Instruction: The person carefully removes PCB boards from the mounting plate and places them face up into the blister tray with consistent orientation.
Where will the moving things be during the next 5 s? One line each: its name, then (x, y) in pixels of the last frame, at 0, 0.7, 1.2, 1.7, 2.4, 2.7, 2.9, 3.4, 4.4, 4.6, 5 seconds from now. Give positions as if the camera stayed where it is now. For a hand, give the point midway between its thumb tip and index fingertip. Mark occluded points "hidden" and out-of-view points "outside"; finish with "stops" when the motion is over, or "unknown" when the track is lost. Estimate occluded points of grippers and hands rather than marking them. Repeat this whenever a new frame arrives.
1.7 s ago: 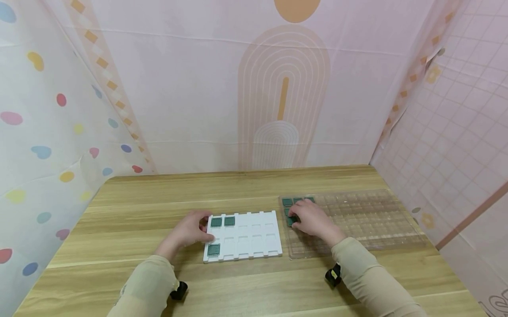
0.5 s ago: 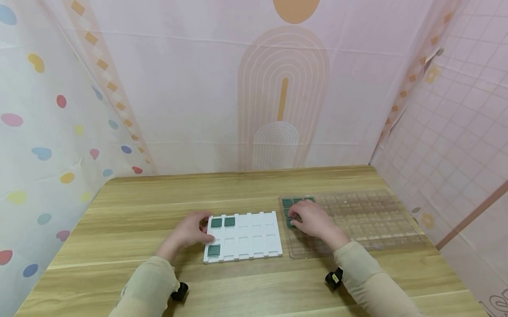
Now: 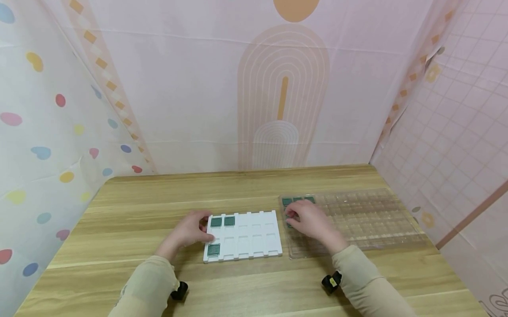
right hand: (274, 216) (252, 218) (237, 219) (227, 219) (220, 218) stops

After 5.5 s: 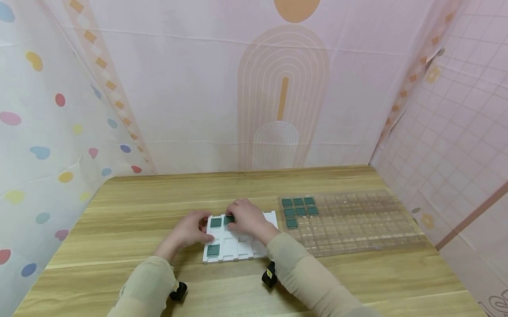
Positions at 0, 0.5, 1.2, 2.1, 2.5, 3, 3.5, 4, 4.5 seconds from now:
small green square PCB: (229, 220) (233, 221) (243, 221) (255, 216) (265, 216) (282, 216) (296, 216) (302, 218) (305, 219)
right hand: (217, 220) (220, 221) (229, 221) (242, 217) (252, 217) (268, 216) (281, 217) (289, 219) (291, 218)

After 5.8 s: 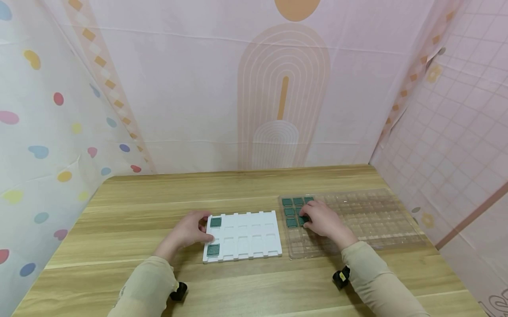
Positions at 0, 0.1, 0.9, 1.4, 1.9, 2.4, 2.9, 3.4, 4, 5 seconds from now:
right hand: (290, 220) (290, 220) (290, 220) (290, 220) (289, 217) (288, 214) (275, 209) (254, 206) (230, 211) (208, 219)

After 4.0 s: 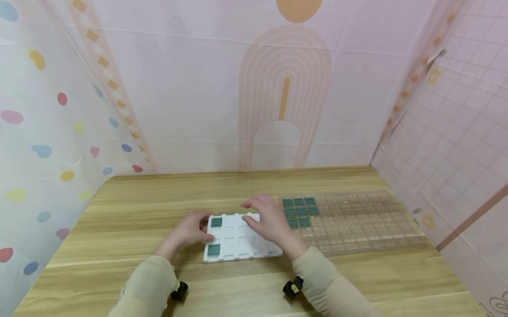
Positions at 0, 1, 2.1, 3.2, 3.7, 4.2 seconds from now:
right hand: (231, 211) (208, 219) (205, 221) stops

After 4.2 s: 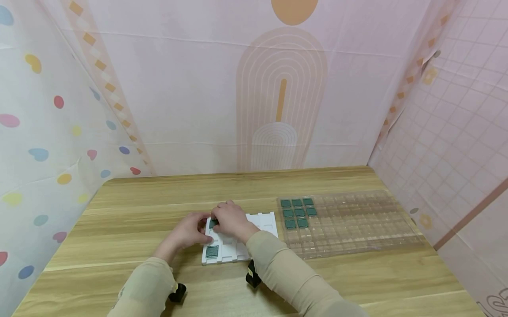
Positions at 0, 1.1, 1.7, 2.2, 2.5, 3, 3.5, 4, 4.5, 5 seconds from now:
small green square PCB: (214, 224) (214, 222) (215, 218) (219, 213) (222, 215) (234, 216) (253, 217) (278, 216) (299, 214) (312, 215)
right hand: (203, 223) (202, 222) (203, 219) (206, 214) (210, 216) (222, 217) (240, 218) (265, 216) (284, 214) (297, 214)

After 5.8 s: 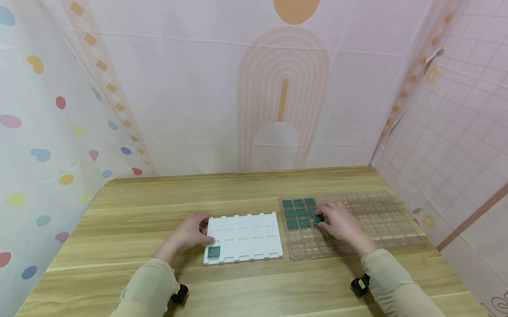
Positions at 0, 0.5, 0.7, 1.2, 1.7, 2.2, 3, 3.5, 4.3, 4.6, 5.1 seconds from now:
right hand: (306, 218) (304, 219) (304, 219) (303, 220) (303, 220) (303, 220) (298, 212) (288, 206) (255, 218) (237, 225) (215, 238)

